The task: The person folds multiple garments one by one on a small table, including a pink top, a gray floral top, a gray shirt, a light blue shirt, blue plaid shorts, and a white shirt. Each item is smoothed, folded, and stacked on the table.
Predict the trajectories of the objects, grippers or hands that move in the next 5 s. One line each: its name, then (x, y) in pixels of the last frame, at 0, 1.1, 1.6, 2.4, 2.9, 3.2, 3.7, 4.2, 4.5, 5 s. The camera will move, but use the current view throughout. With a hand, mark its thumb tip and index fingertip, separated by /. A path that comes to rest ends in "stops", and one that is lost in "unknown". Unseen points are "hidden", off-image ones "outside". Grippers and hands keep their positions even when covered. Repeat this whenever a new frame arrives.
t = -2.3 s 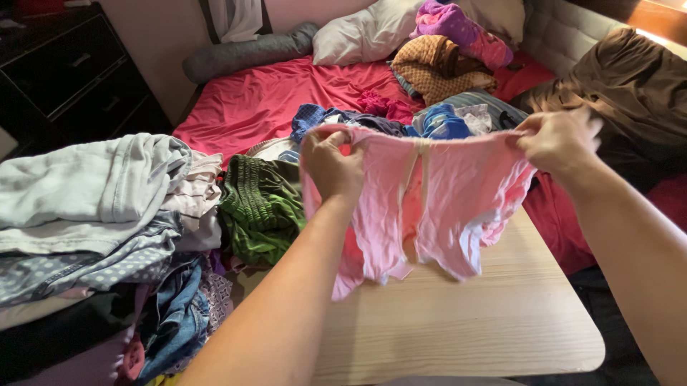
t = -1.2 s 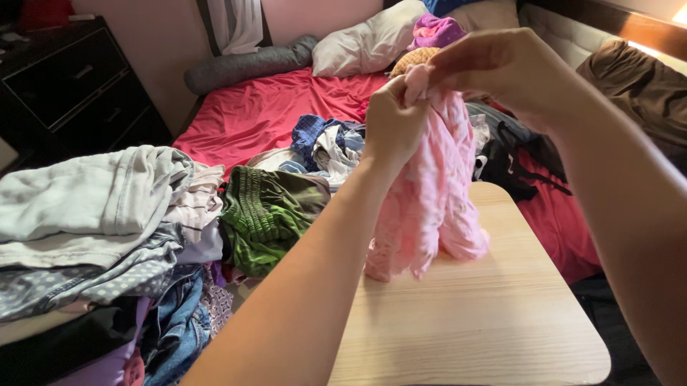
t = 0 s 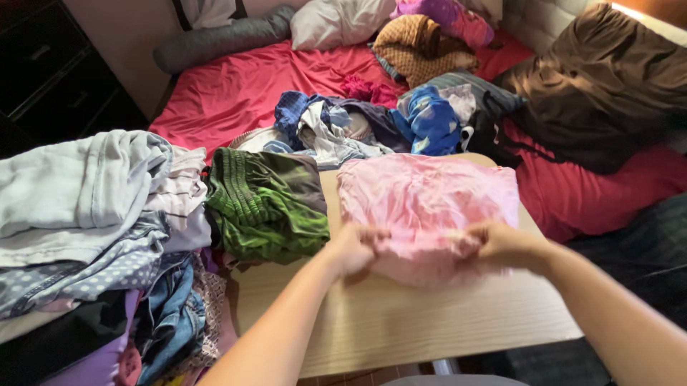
pink patterned shorts: (427, 214) (442, 180) (484, 163) (446, 224) (444, 222) (444, 216) (442, 231) (433, 234) (430, 229) (393, 229)
left hand: (387, 252)/(393, 238) (420, 113)/(423, 104) (388, 159)/(396, 144) (363, 237)/(354, 241) (379, 223)/(381, 203) (429, 238)/(436, 227) (382, 183)/(402, 210) (361, 207)/(357, 212) (451, 241)/(437, 210) (438, 274)/(435, 225)
right hand: (461, 267)/(448, 252) (520, 185)/(515, 174) (565, 183)/(560, 169) (528, 190)/(533, 181) (460, 173)/(472, 164) (457, 158)/(453, 149) (534, 204)/(519, 224) (490, 227)/(525, 212) (494, 231)/(489, 217) (414, 202)/(409, 162)

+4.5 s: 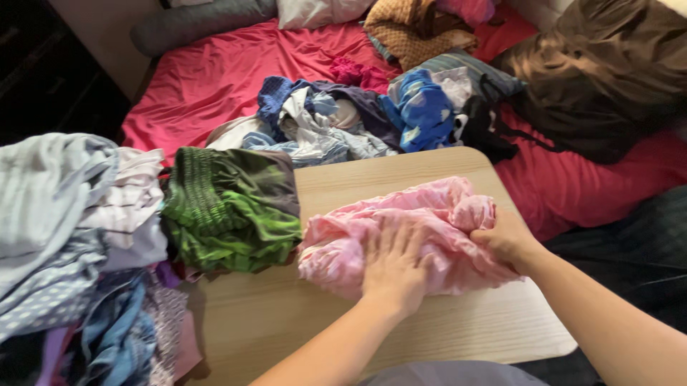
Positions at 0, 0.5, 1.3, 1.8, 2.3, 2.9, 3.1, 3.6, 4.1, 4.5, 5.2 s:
pink patterned shorts: (408, 234) (366, 237) (338, 259) (347, 272) (280, 153) (236, 186) (225, 190) stops
gray-blue floral cloth: (368, 146) (368, 146) (368, 146) (368, 146) (368, 146) (368, 146) (368, 146) (368, 146) (360, 122) (367, 126) (356, 105)
left hand: (426, 253)/(412, 218) (412, 287)/(410, 233) (353, 322)/(318, 308) (315, 252)/(334, 254) (216, 159)/(249, 156) (196, 198)/(226, 199) (239, 209)/(265, 208) (326, 170)/(335, 178) (366, 132)/(367, 137) (386, 130)/(381, 132) (367, 106)/(359, 105)
right hand: (474, 239)/(469, 222) (383, 215)/(378, 169) (341, 270)/(335, 218) (350, 239)/(359, 235) (377, 170)/(372, 183) (303, 227)/(301, 225) (293, 222)/(289, 224) (353, 163)/(348, 164) (383, 139)/(385, 132) (385, 144)/(391, 138) (379, 97)/(368, 115)

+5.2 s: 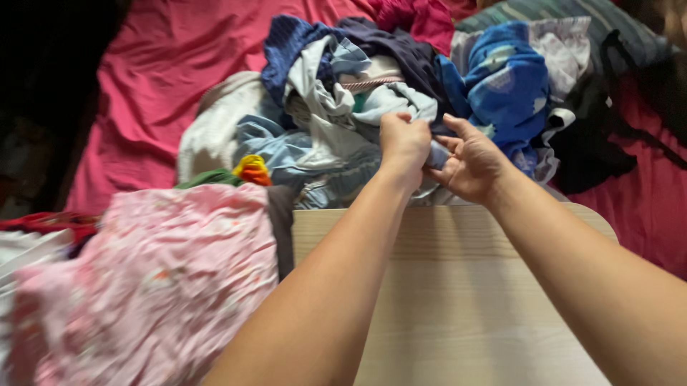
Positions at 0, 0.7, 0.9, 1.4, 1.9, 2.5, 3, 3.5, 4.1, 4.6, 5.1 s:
gray-blue floral cloth: (406, 116) (428, 208) (429, 268) outside outside outside outside outside outside outside outside
left hand: (424, 121)/(411, 114) outside/(512, 368) outside outside outside outside outside outside/(74, 354) outside unknown
right hand: (450, 113)/(423, 134) (489, 229)/(476, 235) (494, 301)/(487, 297) outside outside outside outside unknown

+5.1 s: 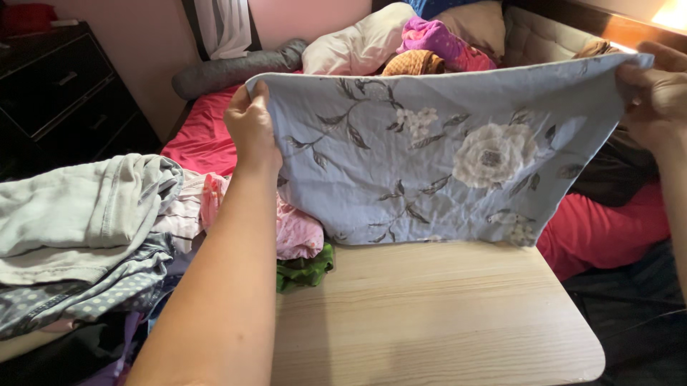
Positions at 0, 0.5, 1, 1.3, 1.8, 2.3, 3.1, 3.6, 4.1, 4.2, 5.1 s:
gray-blue floral cloth: (429, 155) (409, 174) (427, 181) (434, 139) (429, 249) (448, 294) (480, 289) (426, 288) (433, 284) (432, 276) (431, 178)
left hand: (261, 85)/(270, 83) (272, 102)/(280, 107) (328, 70)/(325, 75) (275, 53)/(290, 59) (353, 258)/(343, 256) (355, 293)/(343, 282) (362, 262)/(342, 254) (374, 269)/(359, 282) (389, 240)/(393, 248) (385, 222)/(392, 228) (361, 126)/(356, 129)
right hand: (629, 75)/(648, 52) (565, 91)/(574, 79) (541, 83)/(546, 75) (646, 50)/(659, 51) (525, 288)/(549, 292) (529, 281)/(570, 281) (549, 235)/(548, 237) (376, 274)/(374, 255) (466, 247)/(465, 252) (477, 227)/(468, 231) (511, 110)/(501, 109)

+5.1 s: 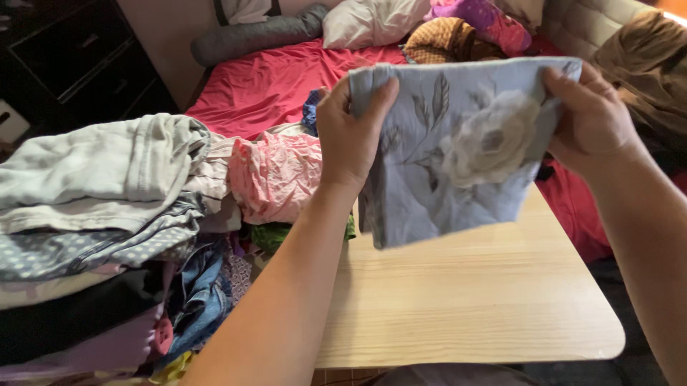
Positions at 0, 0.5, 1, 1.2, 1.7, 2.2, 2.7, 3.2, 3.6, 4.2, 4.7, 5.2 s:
gray-blue floral cloth: (456, 150) (427, 171) (175, 71) (141, 136) (146, 138) (131, 174) stops
plain gray cloth: hidden hidden hidden hidden hidden hidden (395, 133) (395, 133) (393, 128) (413, 114) (457, 184) (513, 201)
left hand: (392, 87)/(386, 91) (350, 150)/(347, 140) (21, 76)/outside (55, 169)/outside (61, 161)/outside (312, 110)/(263, 99) (393, 148)/(380, 142) (387, 143)/(379, 145) (390, 140)/(381, 140) (392, 96)/(402, 97) (432, 188)/(388, 167) (442, 114)/(464, 115)
right hand: (552, 74)/(541, 74) (465, 120)/(446, 130) (272, 0)/(223, 16) (184, 102)/(167, 124) (171, 147)/(171, 146) (333, 124)/(315, 129) (401, 138)/(394, 136) (395, 138)/(396, 128) (395, 123)/(395, 124) (439, 95)/(427, 97) (497, 152)/(477, 155) (564, 123)/(520, 125)

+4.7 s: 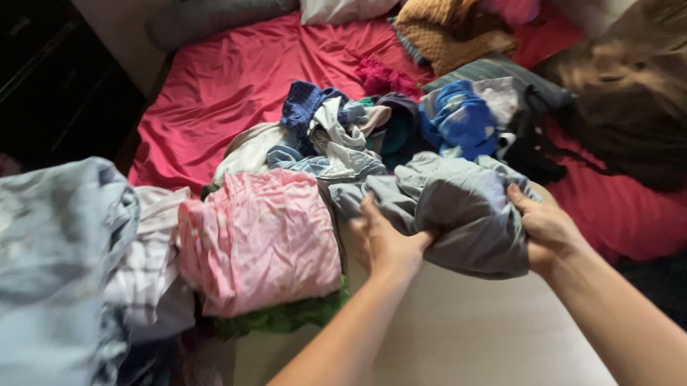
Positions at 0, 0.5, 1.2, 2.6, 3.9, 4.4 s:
plain gray cloth: (456, 209) (538, 266) (444, 248) (444, 274) (438, 292) (450, 291)
left hand: (428, 230)/(370, 201) (443, 175)/(477, 176) (323, 143)/(365, 130) (304, 204)/(313, 210) (314, 258)/(298, 244) (324, 184)/(319, 180)
right hand: (510, 183)/(483, 184) (644, 207)/(565, 195) (602, 187)/(560, 183) (571, 232)/(556, 253) (531, 297)/(538, 311) (579, 310)/(575, 311)

